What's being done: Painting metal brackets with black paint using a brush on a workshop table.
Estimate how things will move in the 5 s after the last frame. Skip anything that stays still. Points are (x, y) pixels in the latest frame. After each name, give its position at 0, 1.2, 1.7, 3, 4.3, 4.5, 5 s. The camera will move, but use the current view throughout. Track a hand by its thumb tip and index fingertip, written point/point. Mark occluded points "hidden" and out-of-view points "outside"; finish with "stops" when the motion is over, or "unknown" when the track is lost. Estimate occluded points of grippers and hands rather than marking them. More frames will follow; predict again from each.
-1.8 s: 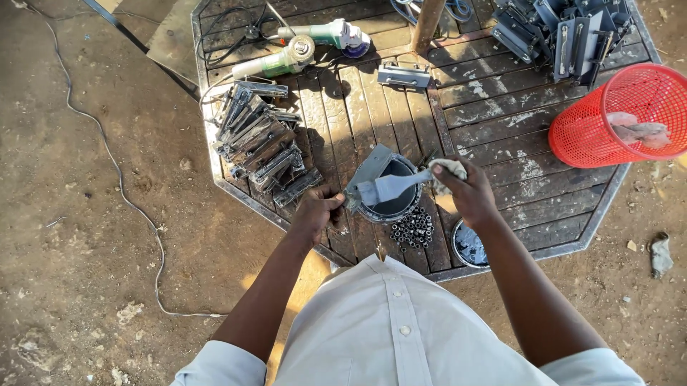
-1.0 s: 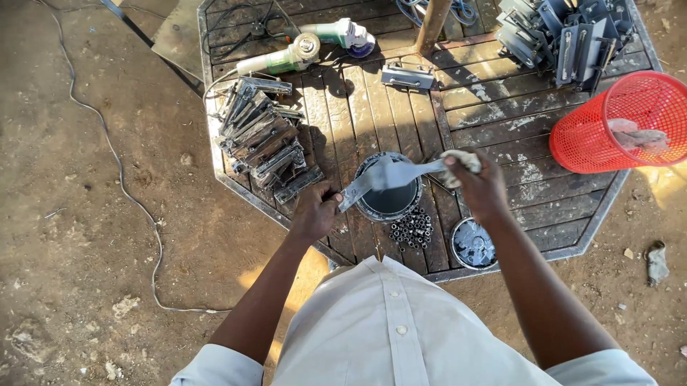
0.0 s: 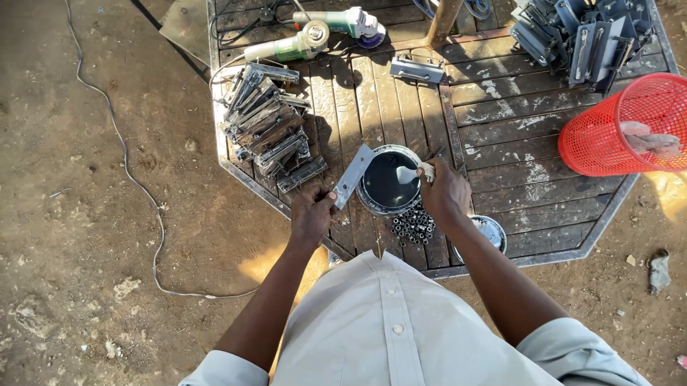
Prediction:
grey metal angle bracket: (352, 176) (354, 176) (352, 179) (329, 181) (384, 177) (395, 174) (389, 175)
paint-covered flat brush: (411, 174) (404, 184) (404, 186) (403, 184) (467, 154) (430, 174) (475, 171)
crumpled white rag: (426, 172) (412, 179) (412, 181) (424, 183) (524, 155) (485, 163) (533, 172)
left hand: (332, 193)/(335, 198) (335, 194)/(339, 198) (334, 197)/(339, 198) (309, 199)/(314, 205) (356, 194)/(358, 196) (364, 192)/(366, 193) (361, 196)/(362, 198)
right hand: (422, 170)/(429, 169) (408, 179)/(415, 175) (408, 182)/(416, 178) (421, 185)/(425, 181) (508, 154)/(512, 155) (466, 162)/(471, 160) (515, 166)/(519, 169)

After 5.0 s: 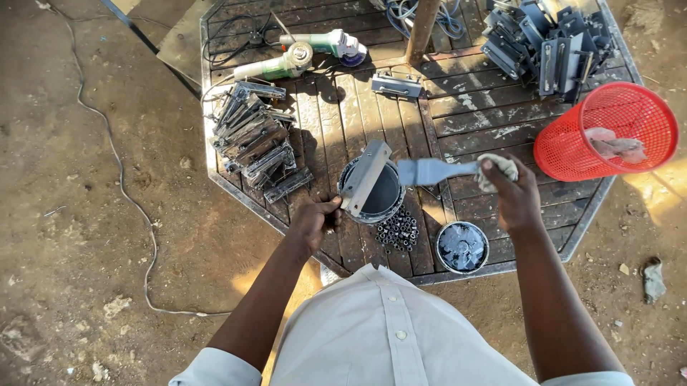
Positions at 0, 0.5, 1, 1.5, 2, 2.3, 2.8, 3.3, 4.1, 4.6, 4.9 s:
grey metal angle bracket: (366, 178) (366, 181) (359, 166) (361, 143) (360, 139) (359, 139) (365, 140) (369, 137) (355, 128) (357, 133) (355, 144)
paint-covered flat brush: (443, 170) (425, 146) (398, 160) (388, 176) (380, 183) (374, 193) (409, 178) (399, 174) (400, 171) (381, 180) (403, 177)
crumpled white rag: (496, 169) (476, 138) (418, 191) (410, 215) (409, 221) (412, 226) (466, 197) (455, 192) (441, 207) (420, 216) (457, 195)
left hand: (340, 200)/(341, 201) (340, 203)/(340, 203) (336, 190)/(336, 189) (338, 169)/(338, 170) (337, 166)/(335, 168) (336, 165)/(334, 167) (340, 167)/(338, 169) (340, 167)/(340, 166) (334, 160)/(332, 160) (332, 162)/(332, 163) (331, 169)/(330, 172)
right hand: (479, 164)/(484, 167) (461, 136)/(466, 137) (413, 187)/(421, 181) (407, 219)/(406, 206) (405, 223)/(404, 215) (407, 225)/(401, 219) (452, 190)/(456, 194) (438, 184)/(447, 192) (427, 193)/(438, 200) (408, 206)/(410, 204) (441, 189)/(449, 191)

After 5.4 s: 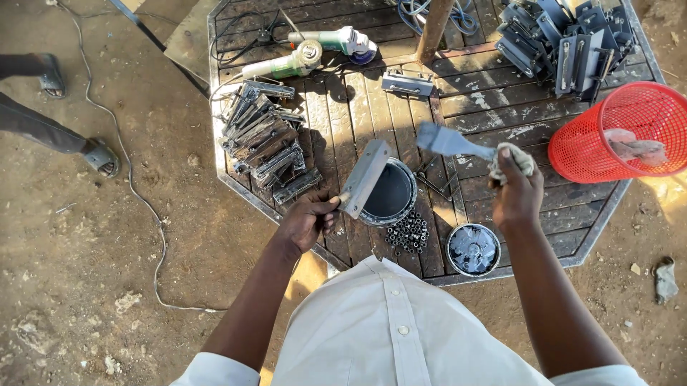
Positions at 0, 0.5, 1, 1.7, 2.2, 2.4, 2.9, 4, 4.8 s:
grey metal angle bracket: (365, 178) (350, 195) (349, 220) (359, 262) (363, 262) (372, 254) (388, 241) (396, 244) (399, 242)
paint-covered flat brush: (460, 146) (428, 183) (423, 182) (413, 202) (419, 213) (425, 204) (442, 194) (438, 186) (440, 180)
crumpled white rag: (513, 161) (474, 200) (469, 192) (452, 234) (453, 248) (460, 241) (478, 228) (475, 216) (478, 210)
left hand: (338, 199)/(338, 201) (336, 221)/(336, 224) (343, 248)/(345, 251) (353, 287)/(354, 292) (357, 287)/(358, 293) (366, 279)/(367, 284) (382, 267)/(384, 272) (391, 269)/(391, 272) (393, 267)/(393, 270)
right hand: (505, 153)/(505, 157) (472, 193)/(472, 197) (464, 187)/(465, 191) (447, 229)/(450, 228) (452, 240)/(452, 240) (457, 232)/(458, 233) (477, 220)/(477, 221) (474, 209)/(475, 209) (476, 202)/(477, 203)

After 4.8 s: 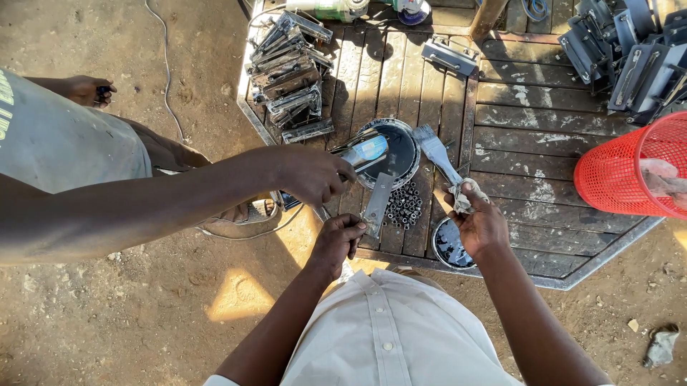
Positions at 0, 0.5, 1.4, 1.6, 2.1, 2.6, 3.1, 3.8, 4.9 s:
grey metal angle bracket: (378, 204) (376, 203) (371, 195) (372, 195) (371, 192) (348, 171) (334, 135) (334, 122) (333, 122)
paint-covered flat brush: (439, 155) (436, 156) (423, 153) (420, 157) (418, 158) (413, 150) (384, 138) (381, 152) (388, 149)
crumpled white rag: (467, 196) (474, 189) (462, 177) (461, 171) (449, 160) (442, 149) (393, 140) (384, 153) (390, 146)
left hand: (365, 225)/(363, 228) (364, 225)/(362, 229) (361, 219)/(360, 222) (362, 217)/(361, 221) (363, 216)/(362, 220) (340, 195)/(341, 200) (322, 157)/(320, 161) (316, 140)/(319, 148) (319, 140)/(319, 145)
right hand: (467, 187)/(468, 190) (471, 183)/(473, 183) (460, 169)/(462, 173) (464, 164)/(464, 167) (436, 163)/(444, 155) (435, 154)/(445, 155) (393, 142)/(400, 137) (385, 161)/(392, 151) (391, 153)/(398, 146)

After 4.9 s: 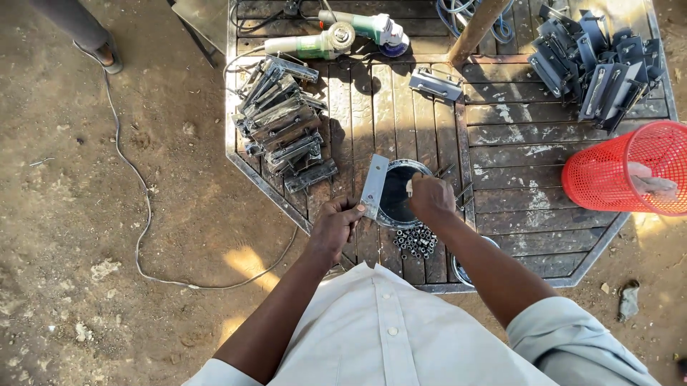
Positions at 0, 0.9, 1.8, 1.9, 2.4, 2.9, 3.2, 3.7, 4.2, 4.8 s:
paint-covered flat brush: (408, 190) (395, 200) (406, 193) (406, 196) (405, 191) (408, 187) (397, 197) (402, 200) stops
right hand: (413, 194)/(418, 186) (396, 189)/(406, 188) (409, 195)/(421, 179) (407, 203)/(420, 187) (408, 193)/(418, 185) (405, 189)/(420, 182) (396, 193)/(408, 191) (404, 198)/(413, 192) (409, 203)/(418, 190) (410, 204)/(418, 189)

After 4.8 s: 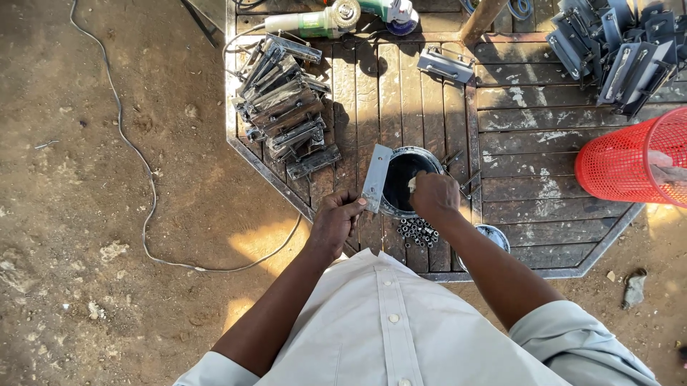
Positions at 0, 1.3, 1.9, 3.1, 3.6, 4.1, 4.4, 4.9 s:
paint-covered flat brush: (410, 188) (408, 186) (409, 181) (409, 178) (400, 175) (400, 176) (402, 192) (413, 177)
crumpled white rag: (412, 183) (411, 180) (412, 175) (413, 170) (402, 169) (401, 169) (407, 178) (416, 171)
right hand: (415, 192)/(424, 177) (412, 186)/(423, 176) (415, 184)/(424, 172) (407, 181)/(423, 178) (404, 179)/(413, 172) (403, 176)/(412, 170) (407, 182)/(417, 182) (415, 176)/(426, 179)

